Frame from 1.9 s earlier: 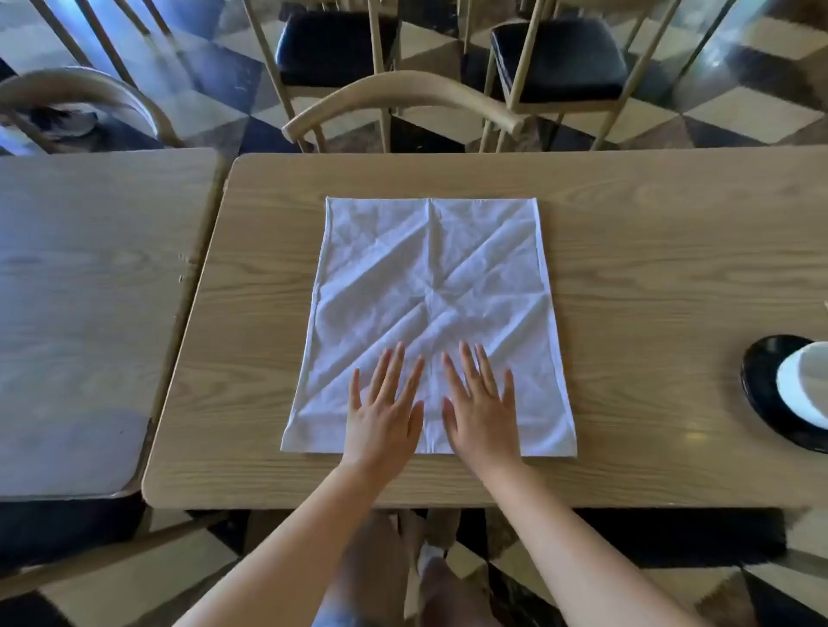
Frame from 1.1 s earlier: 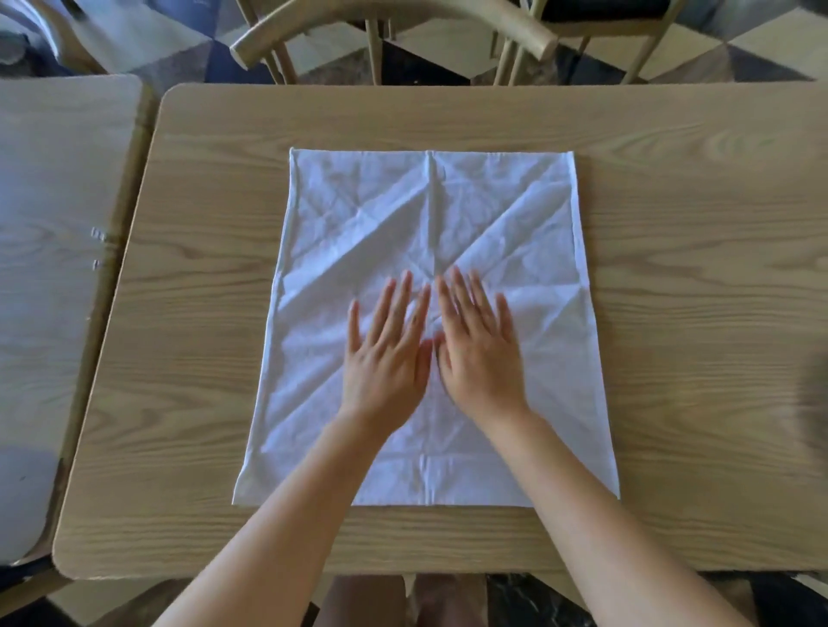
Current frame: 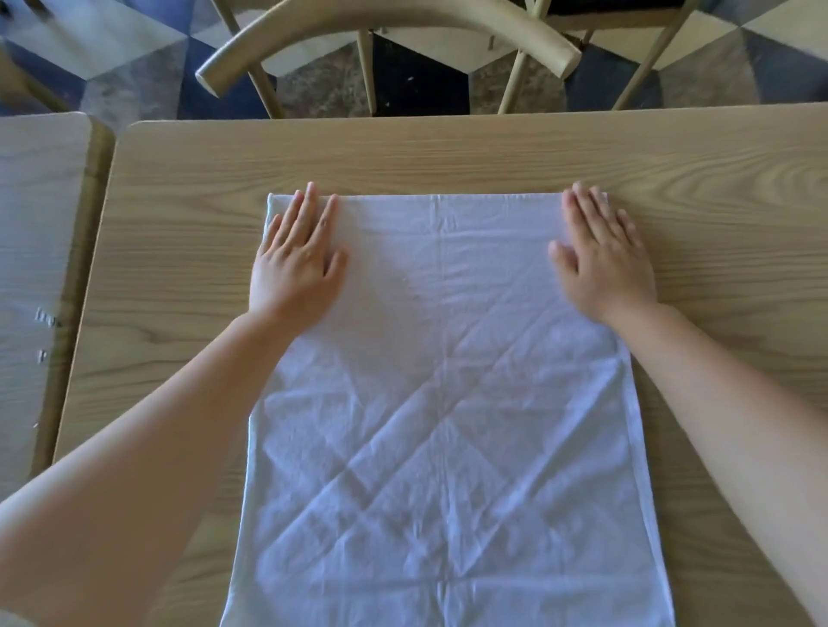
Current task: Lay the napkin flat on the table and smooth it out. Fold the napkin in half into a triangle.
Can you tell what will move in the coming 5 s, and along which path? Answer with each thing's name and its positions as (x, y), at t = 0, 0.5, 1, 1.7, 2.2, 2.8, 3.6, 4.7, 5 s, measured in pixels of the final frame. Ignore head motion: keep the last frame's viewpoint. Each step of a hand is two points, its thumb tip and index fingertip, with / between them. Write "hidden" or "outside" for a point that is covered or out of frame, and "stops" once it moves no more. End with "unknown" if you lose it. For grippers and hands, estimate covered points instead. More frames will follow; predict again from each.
white cloth napkin: (444, 407) (444, 407) (444, 407) (435, 413) (395, 364) (361, 346) stops
left hand: (338, 245)/(329, 192) (482, 396)/(466, 333) outside/(594, 541) (552, 582)/(554, 561) (343, 400)/(345, 405) (268, 334)/(258, 343) (315, 292)/(311, 236) (384, 418)/(375, 357) (303, 497)/(288, 434)
right hand: (558, 243)/(573, 193) (556, 396)/(546, 340) outside/(638, 577) (643, 515)/(635, 507) (419, 289)/(422, 287) (320, 239)/(319, 237) (348, 290)/(341, 246) (437, 318)/(438, 267) (434, 322)/(439, 268)

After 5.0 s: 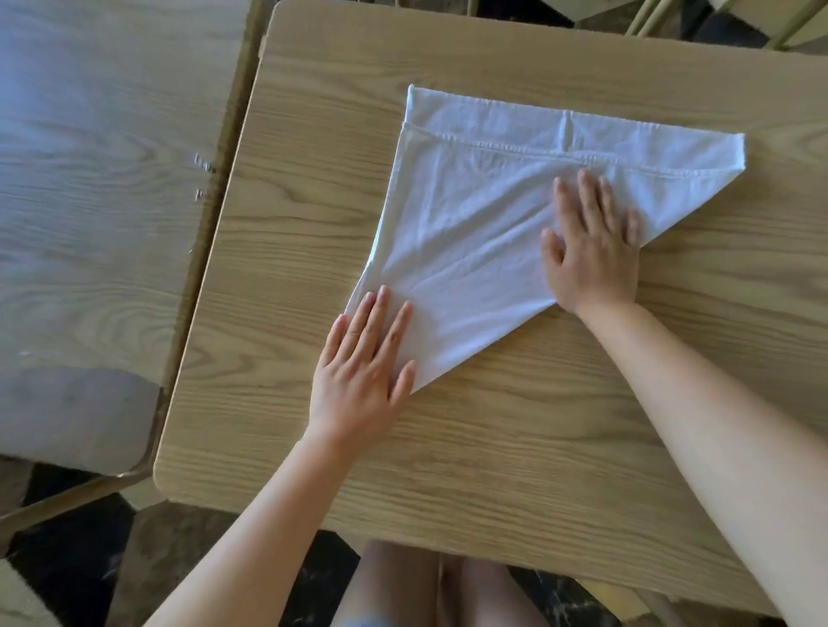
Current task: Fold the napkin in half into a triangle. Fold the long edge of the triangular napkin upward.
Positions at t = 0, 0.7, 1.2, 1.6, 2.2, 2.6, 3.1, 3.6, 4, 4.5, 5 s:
white cloth napkin: (489, 235) (489, 235) (489, 235) (478, 241) (471, 259) (471, 258) (478, 255) (478, 255) (484, 265) (521, 306) (547, 396)
left hand: (406, 357)/(400, 303) (514, 198)/(521, 144) (469, 141)/(466, 79) (479, 147)/(489, 92) (440, 150)/(460, 141) (470, 153)/(458, 140) (565, 197)/(571, 148) (468, 168)/(441, 111) (481, 144)/(436, 101) (571, 228)/(537, 150) (637, 334)/(627, 245)
right hand: (550, 229)/(562, 180) (569, 212)/(600, 162) (675, 182)/(718, 124) (653, 174)/(663, 124) (716, 185)/(680, 179) (695, 172)/(696, 190) (586, 160)/(608, 115) (697, 178)/(732, 133) (717, 193)/(710, 183) (752, 370)/(772, 377) (786, 553)/(801, 571)

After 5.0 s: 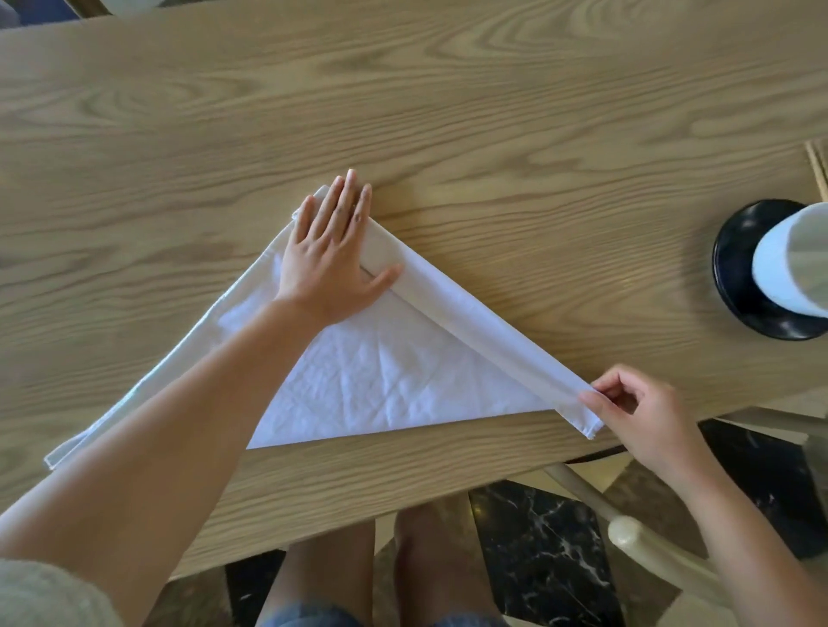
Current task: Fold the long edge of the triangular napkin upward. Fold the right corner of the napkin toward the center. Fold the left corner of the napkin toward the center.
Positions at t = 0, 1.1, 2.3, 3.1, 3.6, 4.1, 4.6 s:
white cloth napkin: (343, 352) (311, 344) (309, 348) (309, 348) (309, 348) (309, 348) (290, 343)
left hand: (396, 262)/(360, 185) (337, 257)/(300, 192) (345, 252)/(346, 201) (359, 263)/(359, 206) (332, 300)/(322, 243) (132, 424)/(92, 382) (62, 444)/(59, 454)
right hand: (578, 395)/(587, 404) (352, 204)/(347, 211) (362, 269)/(374, 219) (348, 354)/(364, 302) (348, 387)/(359, 334) (351, 389)/(360, 329) (339, 388)/(353, 326)

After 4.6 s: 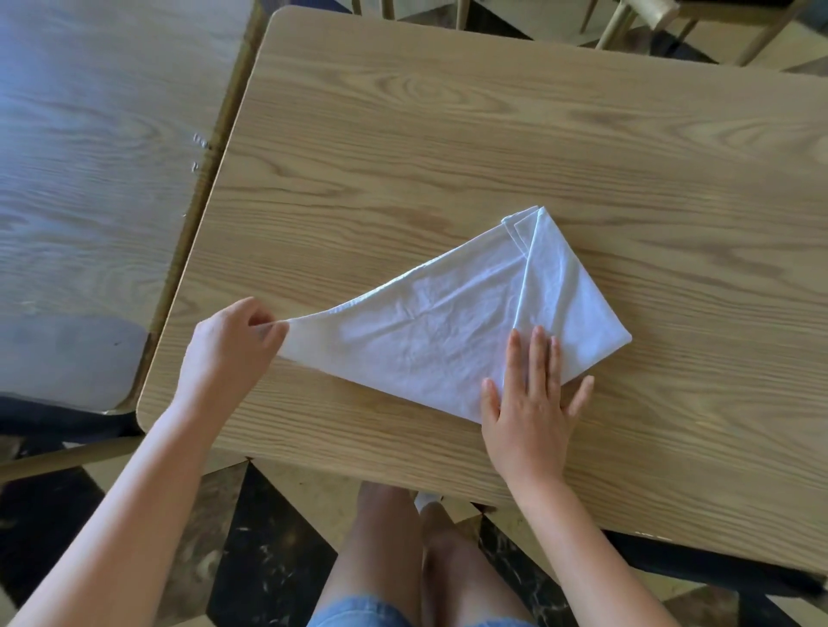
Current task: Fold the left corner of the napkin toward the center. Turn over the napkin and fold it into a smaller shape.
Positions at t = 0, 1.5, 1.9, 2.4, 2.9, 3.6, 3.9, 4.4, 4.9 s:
white cloth napkin: (481, 321) (510, 315) (510, 315) (510, 315) (510, 315) (513, 321) (511, 321) (544, 235) (543, 280)
left hand: (278, 322)/(273, 328) (495, 292)/(494, 249) (456, 299)/(443, 246) (478, 436)/(514, 389) (499, 277)/(489, 220) (479, 266)/(480, 231) (472, 257)/(471, 244) (501, 172)/(503, 165) (470, 335)/(483, 303)
right hand: (488, 377)/(519, 331) (517, 227)/(509, 193) (510, 248)/(506, 204) (513, 246)/(507, 201) (550, 229)/(582, 178) (572, 277)/(590, 246) (572, 275)/(577, 262) (625, 201)/(618, 194) (576, 361)/(580, 312)

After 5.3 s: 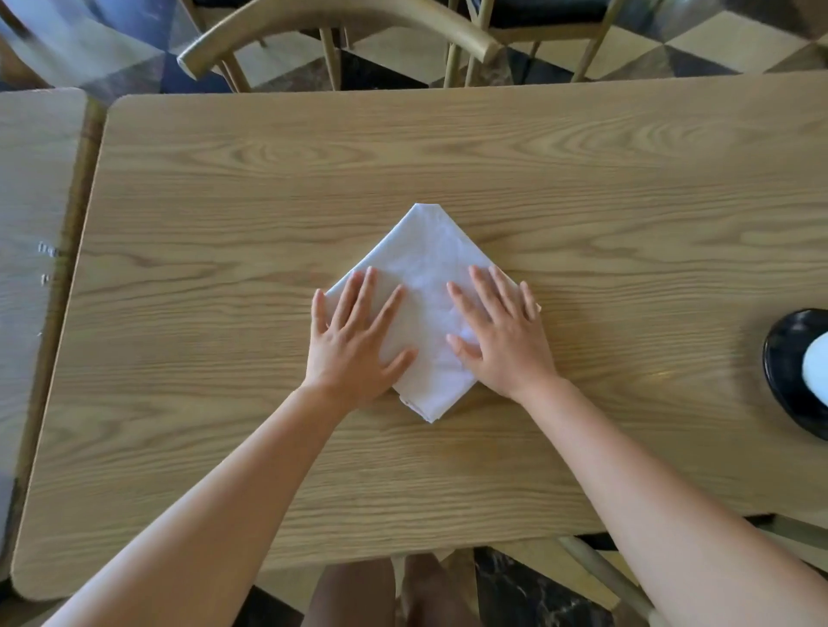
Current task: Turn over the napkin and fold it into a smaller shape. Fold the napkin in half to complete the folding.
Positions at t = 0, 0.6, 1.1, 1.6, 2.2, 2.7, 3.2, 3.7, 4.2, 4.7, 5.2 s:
white cloth napkin: (428, 310) (428, 398) (430, 399) (426, 395) (422, 345) (425, 344) (426, 347) (426, 347) (426, 347) (427, 348) (415, 344)
left hand: (414, 349)/(397, 287) (420, 460)/(394, 371) (397, 484)/(402, 447) (370, 432)/(386, 436) (372, 356)/(370, 347) (380, 327)/(376, 321) (413, 341)/(417, 300) (374, 353)/(382, 307) (394, 281)/(391, 305) (420, 271)/(428, 320) (437, 268)/(425, 300)
right hand: (449, 334)/(454, 284) (453, 430)/(457, 368) (466, 485)/(460, 458) (481, 437)/(468, 447) (469, 343)/(473, 334) (469, 317)/(476, 324) (435, 326)/(438, 291) (466, 360)/(468, 315) (483, 370)/(510, 328) (502, 373)/(519, 367) (480, 332)/(469, 326)

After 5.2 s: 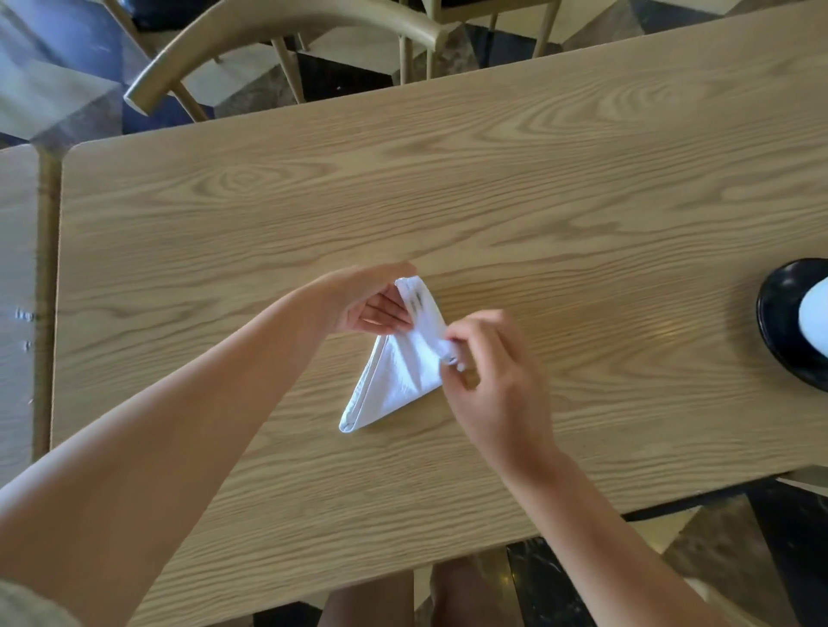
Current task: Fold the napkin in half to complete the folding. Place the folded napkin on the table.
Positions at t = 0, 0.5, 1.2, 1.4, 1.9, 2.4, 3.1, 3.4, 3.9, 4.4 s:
white cloth napkin: (404, 359) (386, 358) (390, 367) (390, 367) (390, 367) (390, 367) (394, 364) (397, 373) (452, 390) outside
left hand: (417, 277)/(410, 310) (381, 292)/(375, 302) (340, 296)/(351, 301) (355, 379)/(340, 327) (377, 403)/(383, 358) (364, 447)/(370, 391) (359, 377)/(358, 347) (382, 369)/(385, 373) (435, 394)/(440, 374) (815, 521)/(817, 484)
right hand: (464, 343)/(452, 338) (358, 392)/(342, 406) (394, 401)/(368, 373) (397, 354)/(382, 306) (393, 374)/(372, 318) (401, 376)/(373, 313) (430, 398)/(434, 361) (435, 385)/(438, 359) (500, 368)/(497, 353) outside

